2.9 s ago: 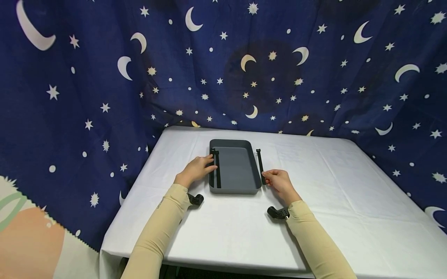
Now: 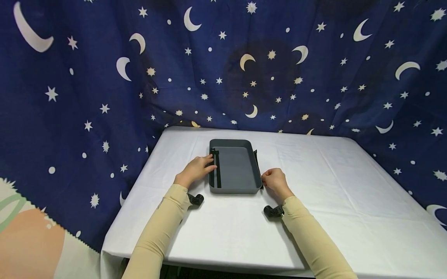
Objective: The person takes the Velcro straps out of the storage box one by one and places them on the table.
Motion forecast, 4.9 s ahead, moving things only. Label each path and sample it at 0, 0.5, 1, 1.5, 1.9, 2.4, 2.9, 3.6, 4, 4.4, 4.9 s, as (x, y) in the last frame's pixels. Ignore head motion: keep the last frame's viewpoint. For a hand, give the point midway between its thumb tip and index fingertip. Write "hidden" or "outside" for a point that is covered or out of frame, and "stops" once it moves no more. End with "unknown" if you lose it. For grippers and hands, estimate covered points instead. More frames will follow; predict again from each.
right hand: (270, 179) (270, 180) (270, 180) (269, 179) (269, 178) (269, 177) (269, 176) (268, 173) (268, 170) stops

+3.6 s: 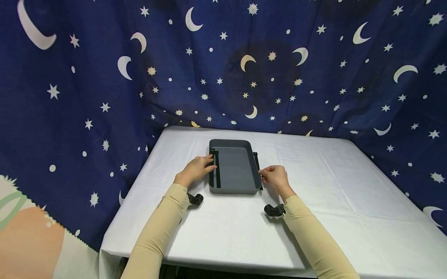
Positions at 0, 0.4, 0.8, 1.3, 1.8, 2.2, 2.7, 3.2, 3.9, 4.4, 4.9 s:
right hand: (268, 173) (267, 170) (267, 169) (265, 168) (262, 168) (260, 168) (258, 168) (256, 168) (253, 168) (250, 169) (247, 170)

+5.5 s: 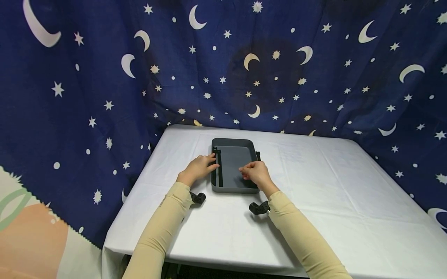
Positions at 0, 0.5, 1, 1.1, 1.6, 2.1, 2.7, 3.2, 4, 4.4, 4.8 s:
right hand: (247, 171) (245, 172) (240, 174) (240, 174) (236, 175) (233, 175) (230, 176) stops

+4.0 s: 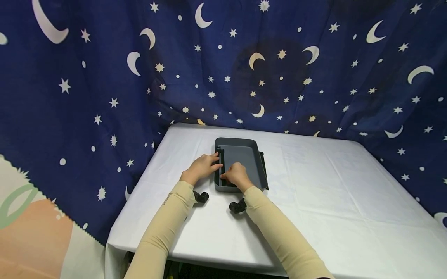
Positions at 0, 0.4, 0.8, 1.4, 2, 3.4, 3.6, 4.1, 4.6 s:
black Velcro strap: (223, 168) (224, 167) (225, 167) (224, 167) (225, 166) (231, 164) (231, 163) (231, 161) (235, 161)
right hand: (230, 179) (231, 179) (233, 178) (234, 176) (235, 177) (238, 172) (238, 172) (239, 171) (242, 170)

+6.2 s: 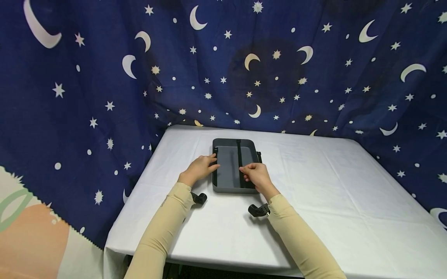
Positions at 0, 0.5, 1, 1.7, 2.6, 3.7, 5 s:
black Velcro strap: (240, 161) (243, 161) (243, 161) (244, 161) (253, 160) (256, 161) (262, 163)
right hand: (248, 170) (250, 170) (251, 170) (251, 170) (260, 169) (263, 169) (270, 172)

